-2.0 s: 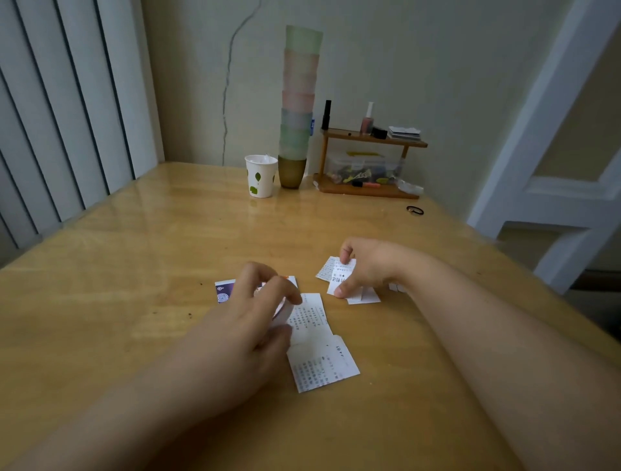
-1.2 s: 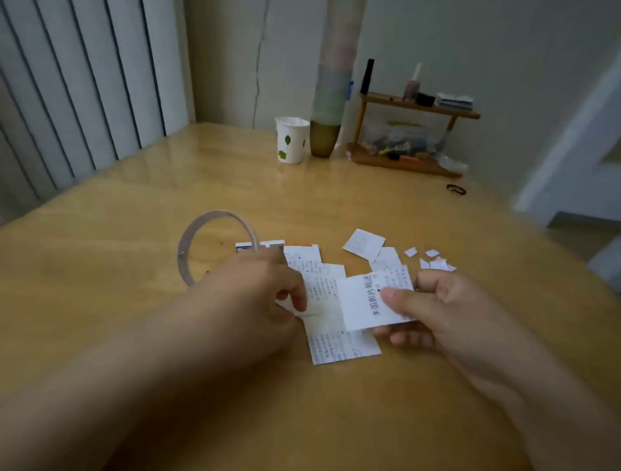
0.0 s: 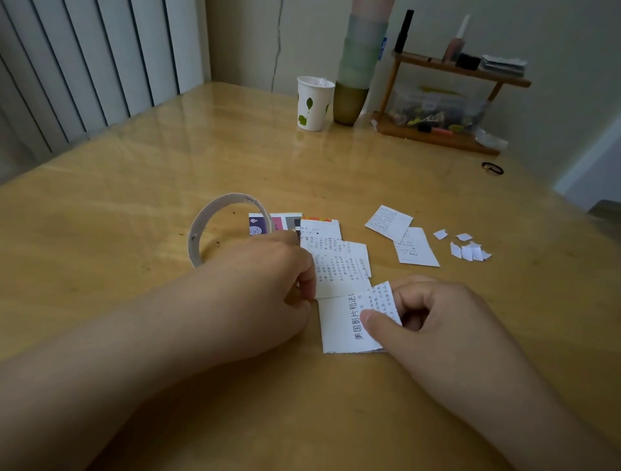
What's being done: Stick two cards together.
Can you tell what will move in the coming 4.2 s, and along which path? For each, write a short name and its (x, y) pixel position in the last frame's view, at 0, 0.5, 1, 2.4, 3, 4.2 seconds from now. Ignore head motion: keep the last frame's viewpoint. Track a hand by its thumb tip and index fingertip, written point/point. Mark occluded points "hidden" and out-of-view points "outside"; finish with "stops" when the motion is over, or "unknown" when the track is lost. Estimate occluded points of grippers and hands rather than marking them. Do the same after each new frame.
white double-sided tape roll: (231, 233) (241, 232) (244, 233) (247, 235) (248, 237) (257, 204)
card with bold Chinese heading and photo on reverse: (359, 320) (362, 318) (362, 324) (360, 323) (360, 325) (391, 267)
left hand: (321, 285)/(328, 290) (355, 323)/(349, 283) (355, 325)/(348, 289) (350, 329)/(340, 300) (349, 332)/(339, 302) (373, 247)/(342, 276)
right hand: (361, 305)/(389, 328) (360, 314)/(374, 332) (371, 315)/(402, 343) (368, 315)/(395, 331) (365, 322)/(397, 334) (403, 271)/(423, 280)

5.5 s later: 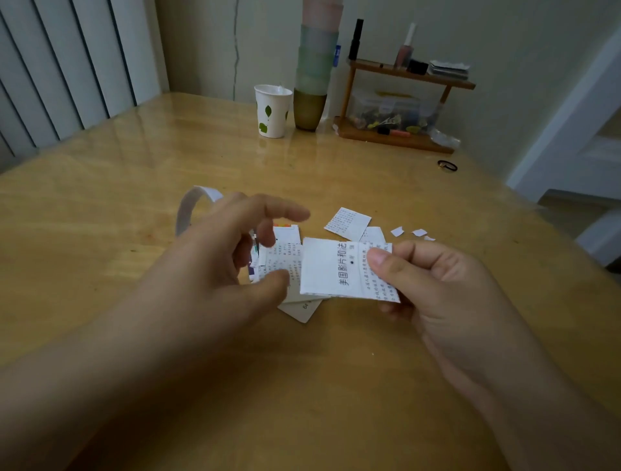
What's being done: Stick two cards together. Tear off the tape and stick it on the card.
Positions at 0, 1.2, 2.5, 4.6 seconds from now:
white double-sided tape roll: (202, 212) (221, 209) (218, 244) (297, 266)
card with bold Chinese heading and photo on reverse: (349, 270) (344, 268) (337, 315) (336, 310)
left hand: (298, 281)/(325, 225) (312, 257)/(305, 276) (294, 331)/(313, 327) (312, 272)/(308, 266)
right hand: (366, 257)/(378, 289) (325, 258)/(326, 255) (326, 305)/(337, 316) (331, 257)/(319, 225)

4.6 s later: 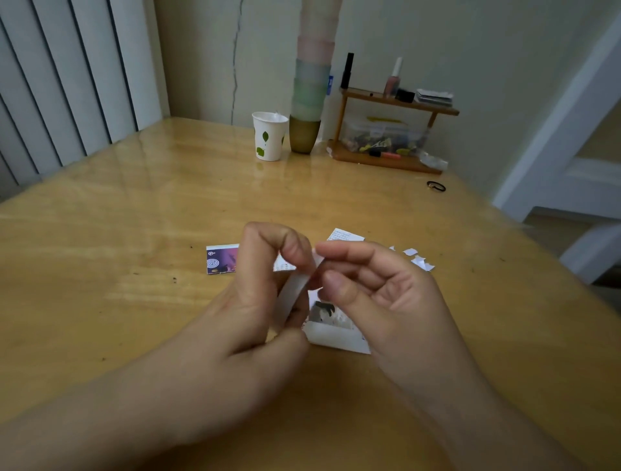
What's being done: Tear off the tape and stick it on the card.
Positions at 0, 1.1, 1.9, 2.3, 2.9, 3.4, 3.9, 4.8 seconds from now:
white double-sided tape roll: (294, 288) (296, 257) (299, 267) (269, 297) (270, 269) (245, 242) (257, 305) (281, 355)
small piece of tape: hidden hidden hidden hidden (322, 244) (333, 237) (328, 230) (305, 243)
left hand: (308, 294)/(305, 288) (326, 295)/(325, 317) (313, 293)/(289, 317) (304, 306)/(287, 317) (270, 238)/(287, 261) (251, 233)/(289, 240) (278, 240)/(310, 222) (289, 277)/(323, 267)
right hand: (326, 280)/(314, 251) (325, 281)/(345, 268) (312, 288)/(315, 293) (314, 290)/(315, 295) (357, 281)/(314, 244) (375, 280)/(326, 237) (386, 279)/(322, 226) (351, 287)/(309, 231)

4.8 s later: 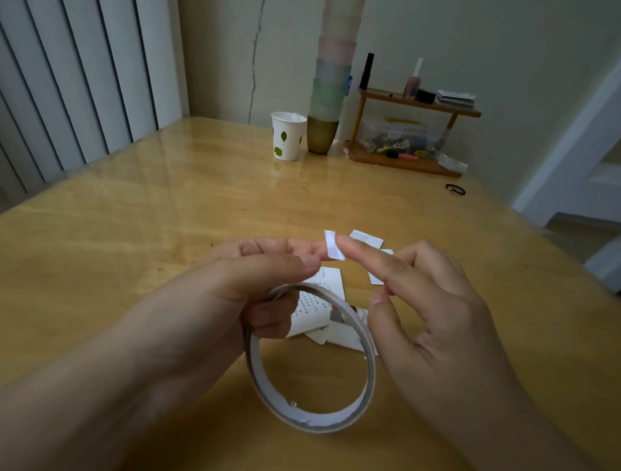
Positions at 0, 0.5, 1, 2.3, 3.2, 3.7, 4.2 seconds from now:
white double-sided tape roll: (310, 357) (310, 353) (291, 338) (303, 325) (298, 336) (300, 342) (300, 345)
small piece of tape: (334, 245) (330, 245) (336, 222) (351, 240) (347, 243) stops
left hand: (322, 279)/(351, 269) (321, 280)/(351, 272) (310, 280)/(357, 223) (329, 307)/(391, 233) (327, 313)/(379, 256) (325, 315)/(379, 256) (325, 323)/(378, 261)
right hand: (378, 291)/(338, 232) (382, 292)/(343, 232) (348, 238)/(342, 236) (349, 249)/(345, 258) (345, 262)/(339, 267) (344, 259)/(338, 261) (352, 258)/(346, 263)

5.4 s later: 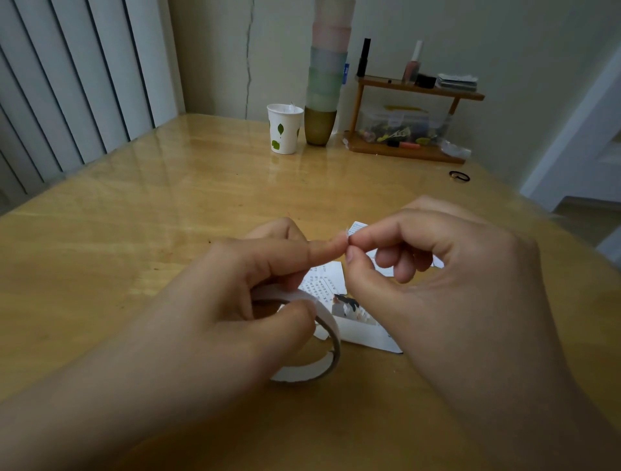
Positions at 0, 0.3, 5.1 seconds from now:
white double-sided tape roll: (294, 333) (292, 335) (305, 391)
left hand: (323, 314)/(386, 233) (317, 312)/(381, 243) (314, 319)/(335, 281)
right hand: (349, 248)/(339, 252) (348, 253)/(340, 261) (360, 244)/(357, 249)

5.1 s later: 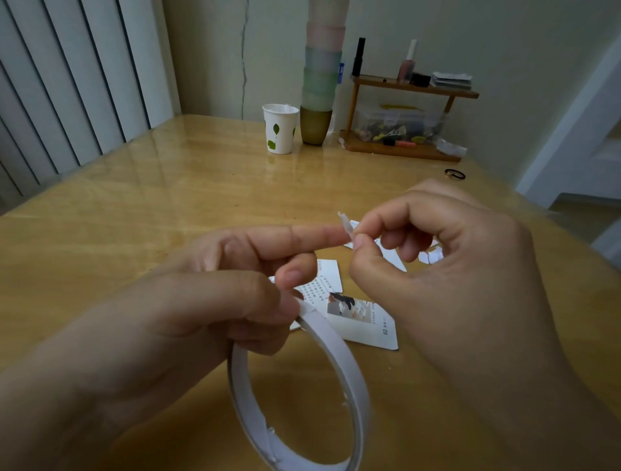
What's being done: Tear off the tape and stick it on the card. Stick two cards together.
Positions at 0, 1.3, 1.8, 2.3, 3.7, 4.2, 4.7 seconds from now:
white double-sided tape roll: (299, 388) hidden hidden (265, 403) (255, 339) (233, 267) (225, 221)
small piece of tape: (346, 226) hidden hidden (338, 258) (401, 184) (379, 182) (339, 172)
right hand: (352, 241)/(349, 246) (422, 249)/(433, 251) (404, 202)/(390, 214) (353, 243)/(319, 248) (414, 193)/(393, 188) (356, 245)/(373, 170) (353, 220)/(334, 157)

